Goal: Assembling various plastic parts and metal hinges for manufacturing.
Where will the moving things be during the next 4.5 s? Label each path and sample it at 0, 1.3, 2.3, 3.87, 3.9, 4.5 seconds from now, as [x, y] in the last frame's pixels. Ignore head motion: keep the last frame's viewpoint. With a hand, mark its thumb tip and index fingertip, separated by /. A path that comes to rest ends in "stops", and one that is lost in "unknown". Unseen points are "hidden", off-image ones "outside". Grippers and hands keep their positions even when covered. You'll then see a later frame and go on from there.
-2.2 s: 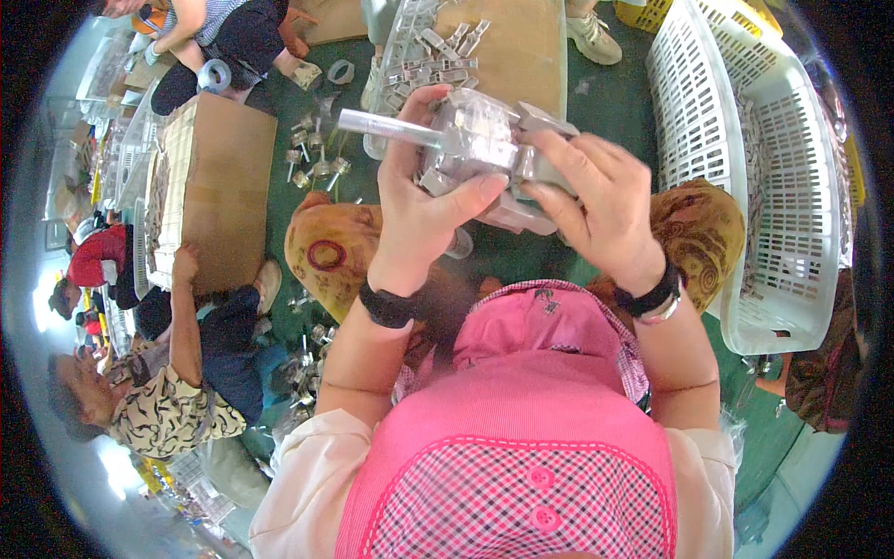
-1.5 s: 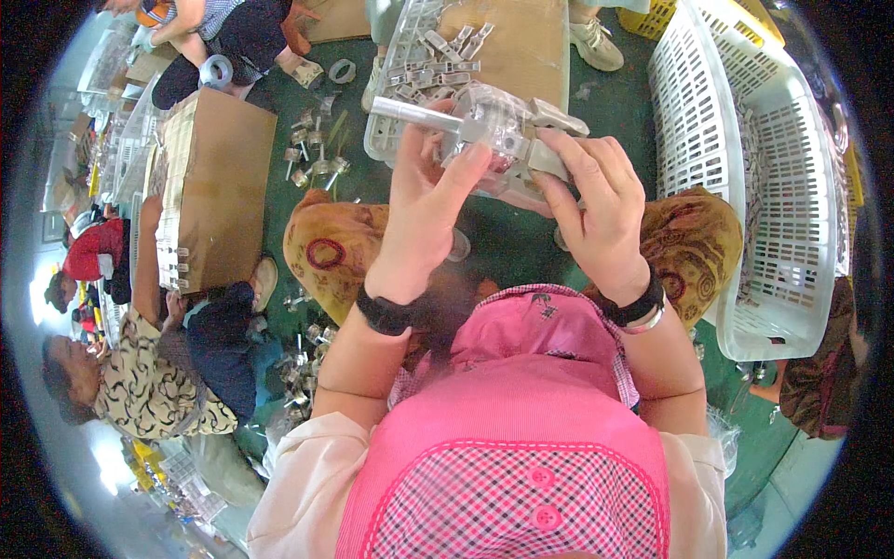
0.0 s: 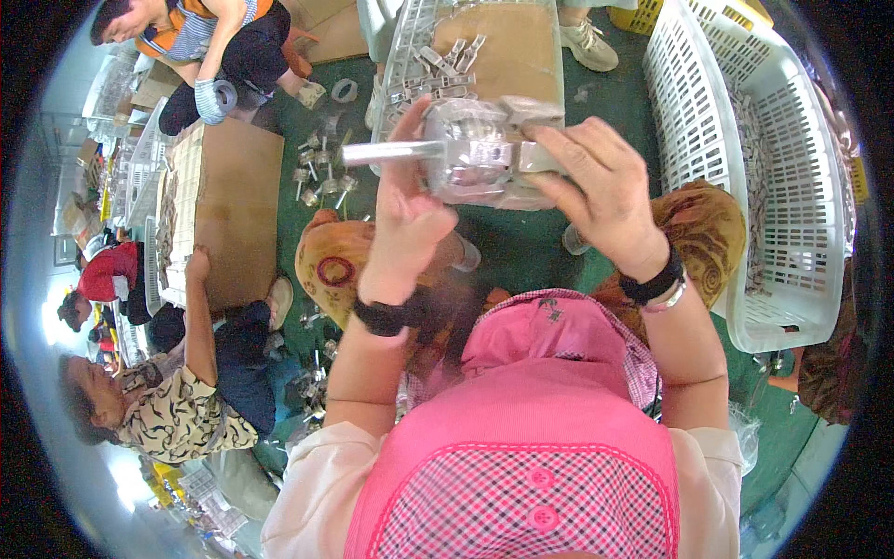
metal cup assembly with stem and white plastic clips: [472, 150] [486, 167] [486, 175] [505, 156] [507, 155] [535, 172]
left hand: [465, 173]/[424, 98] [520, 219]/[472, 122] [511, 221]/[462, 128] [534, 229]/[450, 119] [535, 232]/[453, 122] [545, 223]/[482, 129]
right hand: [537, 186]/[537, 134] [558, 208]/[530, 167] [559, 204]/[524, 167] [511, 223]/[519, 146] [508, 221]/[519, 147] [526, 225]/[527, 149]

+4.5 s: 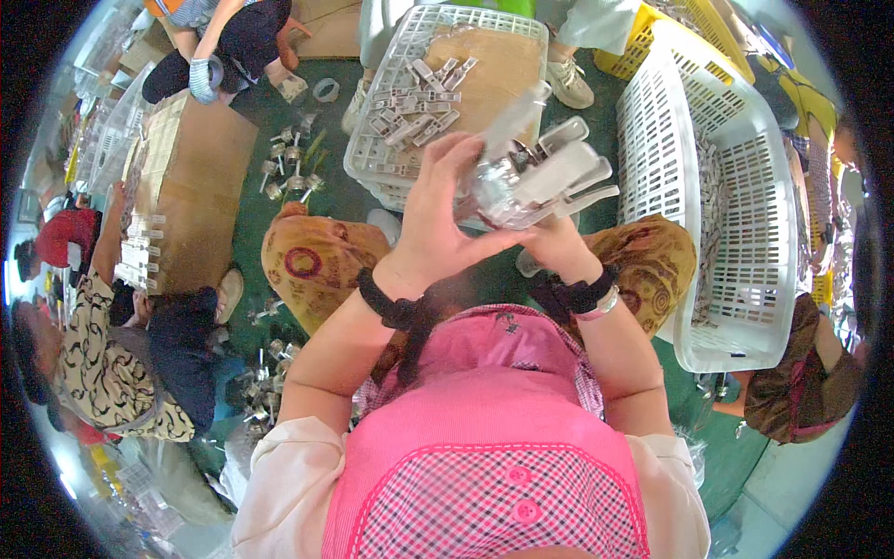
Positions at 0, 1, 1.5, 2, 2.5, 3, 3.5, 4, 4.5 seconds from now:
metal cup assembly with stem and white plastic clips: [514, 184] [493, 199] [493, 198] [494, 202] [496, 205] [490, 175] [474, 162] [471, 151] [476, 154]
left hand: [519, 231]/[477, 137] [498, 246]/[487, 152] [497, 244]/[483, 148] unknown
right hand: [496, 234]/[506, 165] [545, 224]/[537, 177] [543, 219]/[539, 172] [543, 220]/[540, 178] [541, 223]/[536, 183] [537, 179]/[542, 153] [521, 219]/[535, 173] [524, 191]/[541, 147] [526, 192]/[542, 149]

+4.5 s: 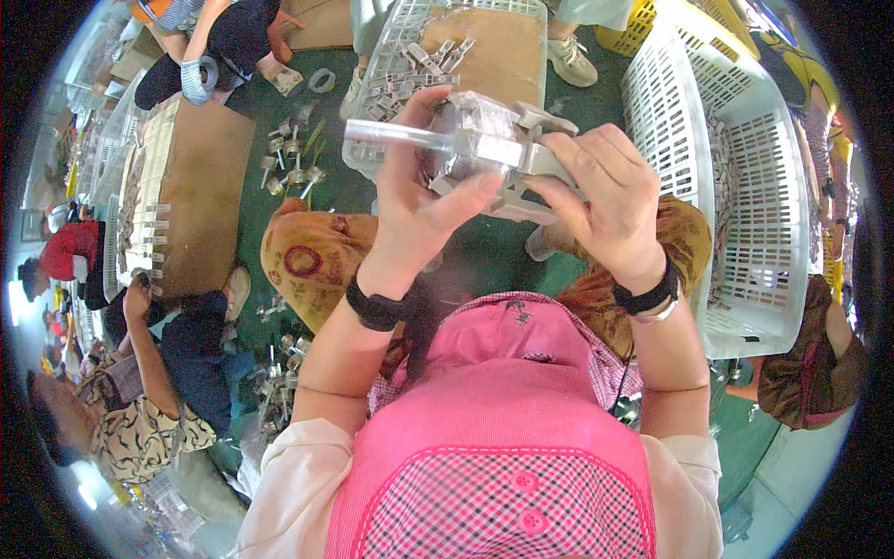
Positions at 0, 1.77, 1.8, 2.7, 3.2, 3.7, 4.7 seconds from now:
metal cup assembly with stem and white plastic clips: [483, 144] [484, 151] [485, 150] [504, 172] [508, 141] [488, 165] [498, 189]
left hand: [505, 179]/[446, 88] [514, 197]/[443, 100] [512, 196]/[440, 101] [467, 200]/[479, 129] [502, 215]/[459, 111] [504, 231]/[471, 117] [481, 272]/[478, 178]
right hand: [539, 183]/[555, 137] [529, 203]/[551, 159] [526, 204]/[548, 161] [562, 193]/[548, 149] [508, 223]/[521, 117] [501, 226]/[516, 120] [506, 258]/[588, 152]

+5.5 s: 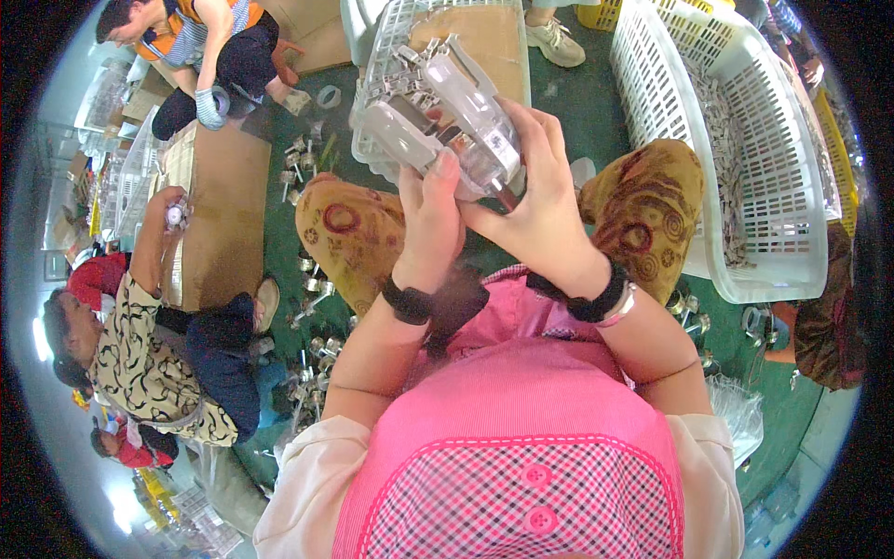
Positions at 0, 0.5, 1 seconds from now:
left hand: [441, 150]/[435, 118] [489, 157]/[447, 104] [483, 161]/[445, 108]
right hand: [466, 196]/[506, 100] [508, 134]/[490, 106] [518, 134]/[493, 113]

